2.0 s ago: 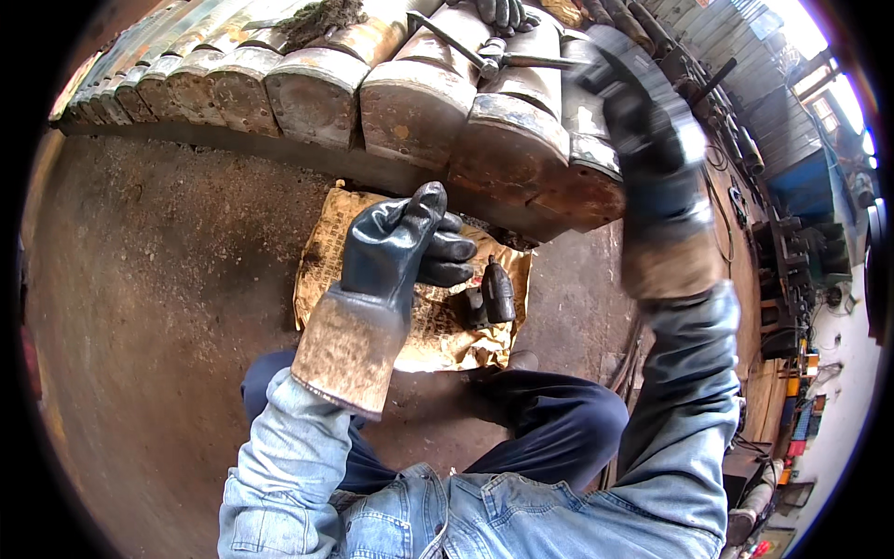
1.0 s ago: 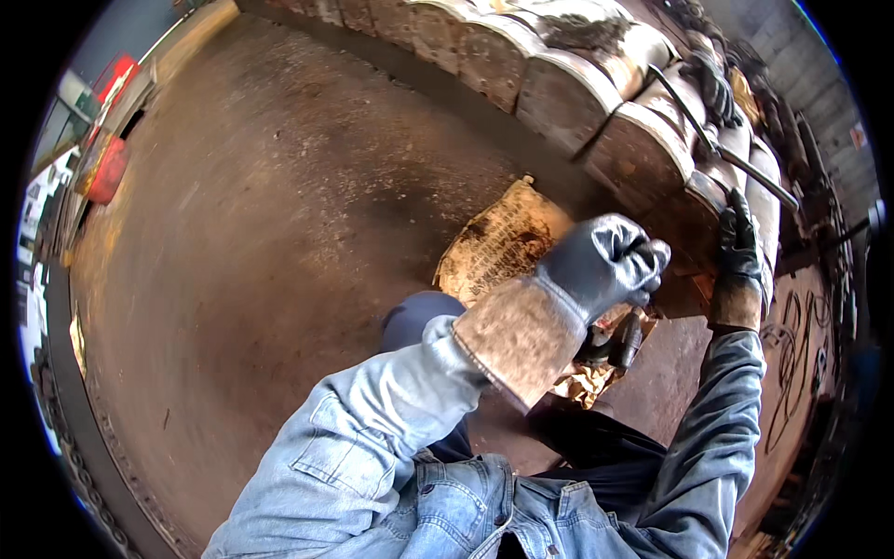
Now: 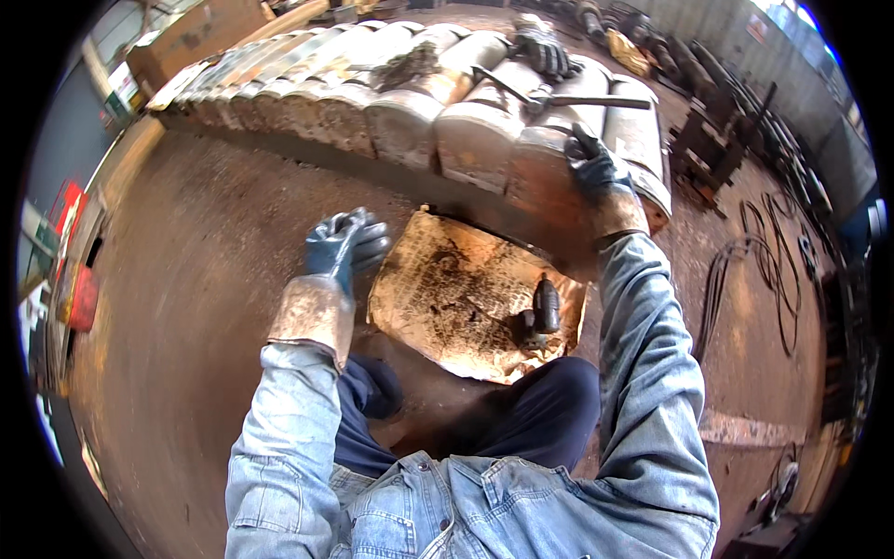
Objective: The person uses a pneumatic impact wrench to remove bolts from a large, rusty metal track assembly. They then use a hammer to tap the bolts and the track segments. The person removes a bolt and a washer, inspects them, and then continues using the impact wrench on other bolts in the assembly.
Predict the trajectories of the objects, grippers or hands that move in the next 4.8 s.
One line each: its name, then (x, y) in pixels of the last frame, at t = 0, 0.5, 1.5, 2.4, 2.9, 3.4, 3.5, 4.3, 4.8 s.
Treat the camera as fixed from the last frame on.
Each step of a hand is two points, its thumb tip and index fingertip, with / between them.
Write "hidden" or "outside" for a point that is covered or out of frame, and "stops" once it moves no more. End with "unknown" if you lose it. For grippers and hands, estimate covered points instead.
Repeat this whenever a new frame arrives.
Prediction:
dark rubber glove with tan cuff: (606, 184) (603, 276) (548, 178) (431, 289) (520, 116) (520, 81) stops
left hand: (359, 212)/(365, 218) (415, 207)/(420, 213) (414, 204)/(422, 210) (393, 185)/(401, 201) (359, 172)/(388, 183) (398, 171)/(412, 177) (403, 177)/(416, 177) (529, 135)/(513, 113) (531, 138)/(515, 119)
right hand: (576, 149)/(580, 139) (576, 225)/(584, 222) (478, 135)/(499, 102) (382, 226)/(356, 211) (417, 118)/(422, 109) (534, 121)/(534, 110) (563, 158)/(563, 148) (518, 331)/(531, 322) (519, 313)/(528, 305)

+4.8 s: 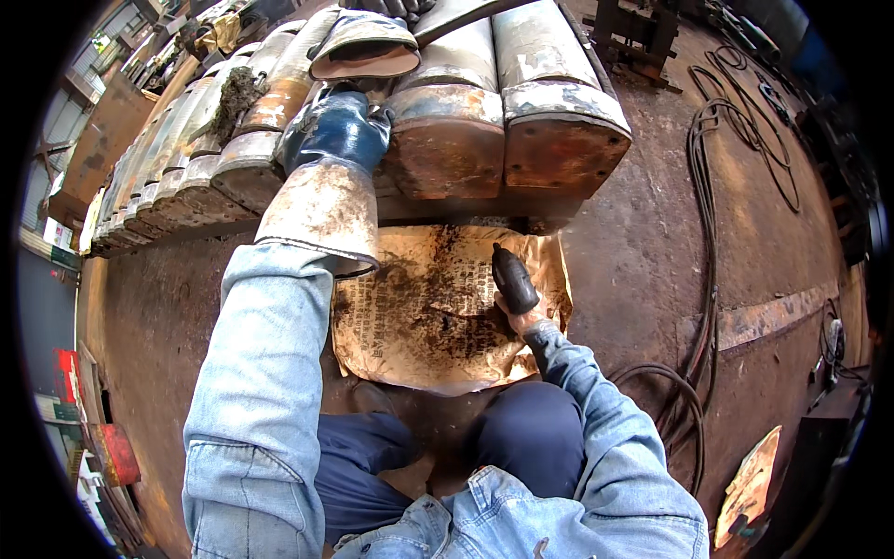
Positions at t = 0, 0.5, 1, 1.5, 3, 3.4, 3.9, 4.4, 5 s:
black cordless impact wrench: (513, 281) (567, 265) (436, 336) (404, 327) (531, 234) (543, 213) (525, 213) (519, 212) (518, 213)
handful of small metal bolts: hidden (338, 212) (347, 250) (331, 250) hidden hidden hidden hidden hidden
left hand: (406, 105)/(376, 91) (327, 202)/(340, 202) (321, 241)/(345, 235) (314, 248)/(342, 242) (368, 217)/(393, 210) (309, 224)/(349, 219) (298, 227)/(345, 222) (286, 235)/(340, 233) (354, 210)/(374, 212)
right hand: (500, 299)/(508, 284) (543, 283)/(549, 273) (418, 358)/(403, 297) (407, 346)/(380, 305) (493, 248)/(512, 205) (500, 229)/(510, 214) (474, 229)/(491, 211) (493, 217)/(504, 207) (495, 230)/(507, 209)

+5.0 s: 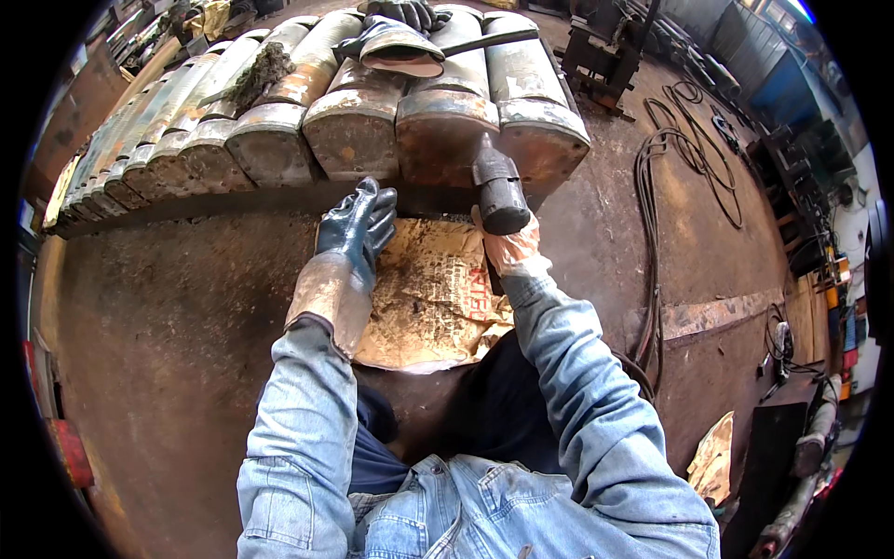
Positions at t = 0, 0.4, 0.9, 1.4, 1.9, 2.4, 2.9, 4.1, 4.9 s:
black cordless impact wrench: (499, 193) (510, 204) (505, 200) (497, 197) (501, 214) (501, 233) (518, 218) (478, 218) (497, 220)
left hand: (369, 178)/(376, 187) (412, 169)/(426, 191) (423, 163)/(436, 187) (430, 148)/(436, 174) (475, 134)/(496, 153) (431, 157)/(446, 159) (399, 223)/(388, 223) (395, 233)/(388, 234) (418, 190)/(421, 203)
right hand: (477, 208)/(485, 194) (477, 225)/(492, 204) (478, 216)/(485, 196) (479, 214)/(479, 196) (482, 241)/(484, 197) (474, 253)/(471, 201) (488, 235)/(502, 208) (495, 211)/(480, 208) (494, 228)/(500, 210)

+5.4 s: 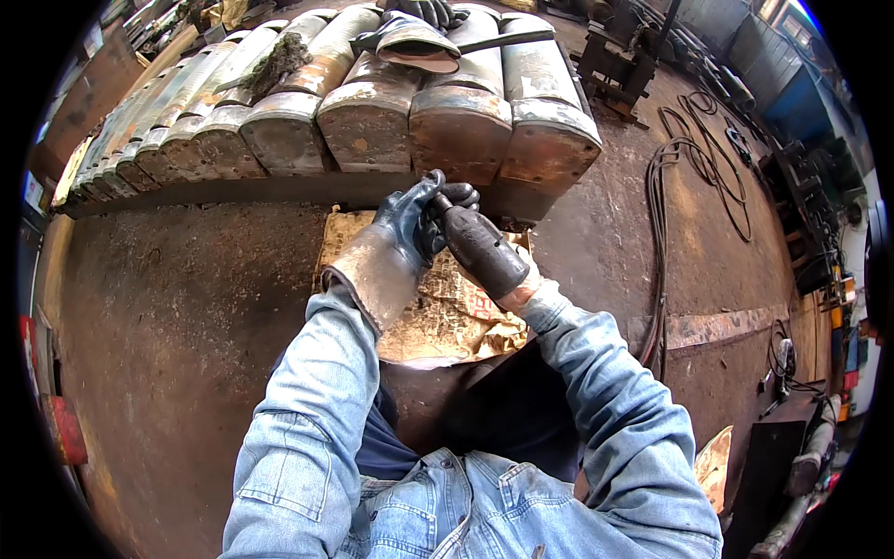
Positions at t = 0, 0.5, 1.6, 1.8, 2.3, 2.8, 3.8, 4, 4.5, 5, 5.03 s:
black cordless impact wrench: (483, 250) (465, 243) (453, 242) (456, 226) (479, 219) (454, 225) (479, 230) (467, 236) (445, 245) (437, 241) (435, 241)
handful of small metal bolts: (436, 194) (407, 191) (396, 190) hidden hidden hidden hidden hidden (396, 188) (378, 190) (373, 190)
left hand: (433, 171)/(458, 189) (405, 177)/(417, 176) (390, 173)/(397, 179) (403, 189)/(398, 200) (401, 230)/(385, 230) (402, 230)/(389, 229) (413, 194)/(411, 208) (409, 185)/(416, 204) (390, 179)/(398, 176) (368, 182)/(376, 176) (368, 184)/(377, 178)
right hand: (471, 242)/(461, 214) (443, 271)/(427, 212) (435, 265)/(423, 211) (436, 250)/(437, 197) (447, 238)/(462, 218) (469, 218)/(458, 213) (475, 239)/(472, 217) (450, 232)/(439, 203) (429, 259)/(409, 207) (408, 275)/(395, 218) (408, 275)/(395, 218)

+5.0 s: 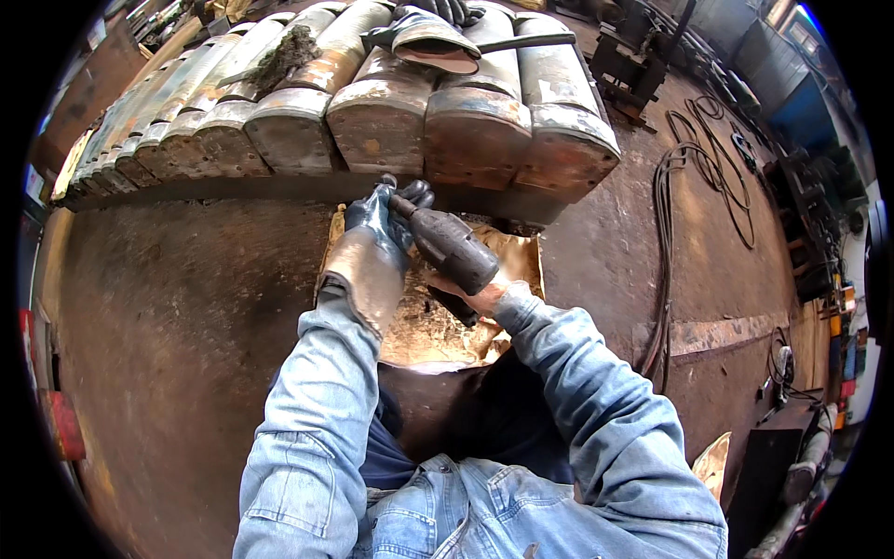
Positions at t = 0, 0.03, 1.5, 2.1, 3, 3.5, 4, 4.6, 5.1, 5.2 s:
black cordless impact wrench: (453, 250) (450, 250) (430, 211) (455, 218) (453, 243) (455, 244) (448, 225) (454, 186) (441, 185) (430, 185)
handful of small metal bolts: (388, 191) (383, 191) hidden hidden (378, 179) (390, 182) (367, 184) hidden hidden hidden
left hand: (379, 184)/(387, 176) (379, 186)/(388, 179) (370, 226)/(365, 226) (381, 201)/(378, 213) (383, 173)/(394, 173) (384, 170)/(392, 173) (377, 179)/(378, 187) (385, 229)/(375, 226) (367, 223)/(364, 223) (358, 223)/(355, 224)
right hand: (421, 284)/(409, 224) (421, 284)/(409, 224) (447, 206)/(433, 201) (432, 239)/(441, 213) (426, 281)/(416, 212) (423, 283)/(415, 216) (417, 252)/(425, 194) (408, 206)/(435, 192) (413, 195)/(420, 191) (416, 193)/(417, 191)

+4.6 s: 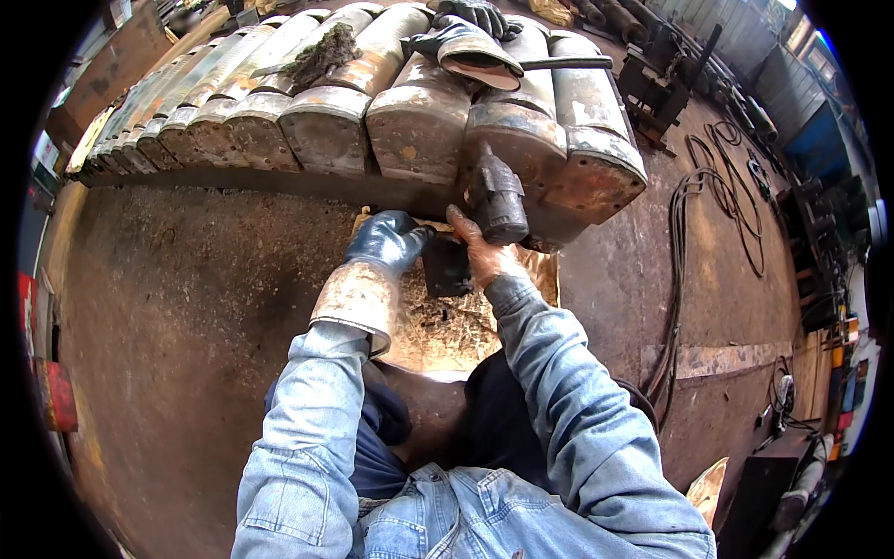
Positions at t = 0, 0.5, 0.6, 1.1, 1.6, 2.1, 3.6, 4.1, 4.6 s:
black cordless impact wrench: (496, 201) (482, 199) (471, 197) (484, 194) (491, 246) (483, 253) (463, 188) (442, 184) (461, 196)
left hand: (424, 235)/(413, 231) (410, 228)/(406, 227) (402, 227)/(398, 227) (400, 217)/(398, 221) (427, 171)/(450, 196) (418, 173)/(431, 175) (396, 247)/(386, 237) (380, 230)/(374, 229) (359, 202)/(365, 215)
right hand: (452, 215)/(475, 205) (454, 205)/(461, 202) (457, 204)/(458, 201) (489, 201)/(481, 195) (452, 274)/(460, 215) (457, 291)/(452, 219) (423, 202)/(443, 197) (446, 186)/(439, 180) (433, 216)/(450, 202)

